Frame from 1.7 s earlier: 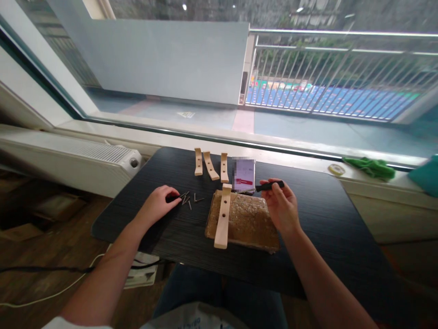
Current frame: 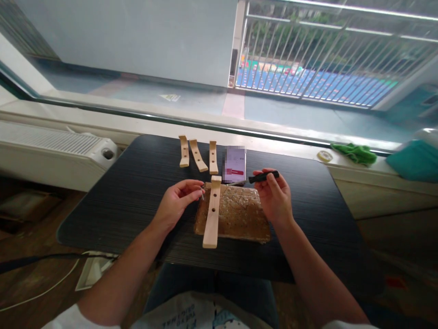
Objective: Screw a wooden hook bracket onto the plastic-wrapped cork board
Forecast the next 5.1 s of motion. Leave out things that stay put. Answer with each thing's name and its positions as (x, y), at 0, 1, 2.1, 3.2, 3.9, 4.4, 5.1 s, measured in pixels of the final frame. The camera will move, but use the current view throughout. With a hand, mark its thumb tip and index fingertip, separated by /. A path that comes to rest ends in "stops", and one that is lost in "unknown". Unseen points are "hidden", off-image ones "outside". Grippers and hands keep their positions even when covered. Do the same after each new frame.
black-handled screwdriver: (258, 178) (252, 178) (247, 182) (216, 192) stops
small metal screw: (203, 196) (210, 202) (214, 206) (213, 208) (212, 208) (213, 209) (208, 210)
left hand: (203, 192)/(201, 186) (209, 201)/(209, 201) (211, 207)/(211, 205) (213, 209)/(211, 206) stops
right hand: (268, 174)/(265, 172) (262, 171)/(259, 170) (253, 182)/(253, 173) (213, 191)/(215, 184) stops

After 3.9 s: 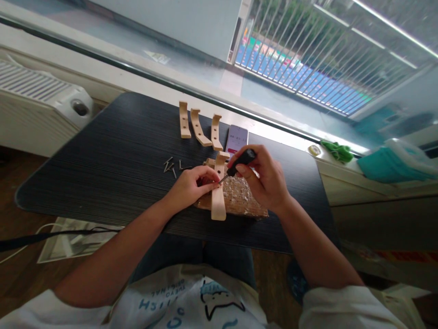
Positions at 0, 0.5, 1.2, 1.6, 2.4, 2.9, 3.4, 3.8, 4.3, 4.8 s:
right hand: (235, 165)/(235, 159) (235, 165)/(237, 157) (232, 165)/(234, 158) (229, 170)/(231, 160) (222, 169)/(238, 165) (220, 169)/(242, 167) (220, 168)/(242, 167) (234, 170)/(229, 149) (243, 166)/(229, 156) (241, 165)/(227, 153)

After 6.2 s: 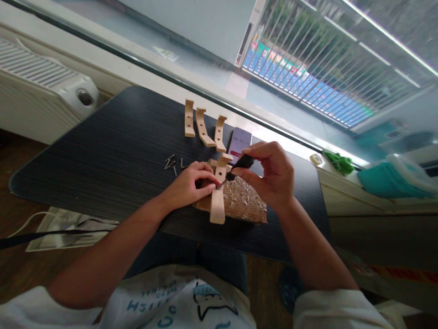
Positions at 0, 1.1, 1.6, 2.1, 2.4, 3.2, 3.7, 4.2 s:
right hand: (233, 173)/(241, 157) (247, 173)/(243, 157) (246, 173)/(239, 157) (241, 174)/(237, 156) stops

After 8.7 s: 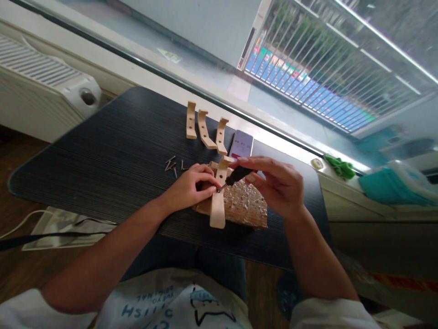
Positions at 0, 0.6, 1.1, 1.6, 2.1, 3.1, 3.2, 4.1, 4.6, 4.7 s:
right hand: (246, 177)/(237, 162) (241, 178)/(238, 161) (236, 179)/(239, 162) (233, 180)/(242, 164) (233, 174)/(244, 160) (244, 179)/(236, 162) (244, 178)/(235, 163) (236, 175)/(236, 158) (231, 175)/(237, 160) (231, 175)/(239, 159)

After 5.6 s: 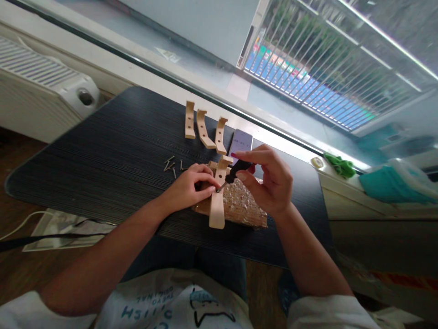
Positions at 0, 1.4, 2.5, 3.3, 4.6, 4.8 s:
right hand: (236, 172)/(234, 159) (240, 175)/(234, 157) (232, 176)/(244, 159) (232, 177)/(238, 161) stops

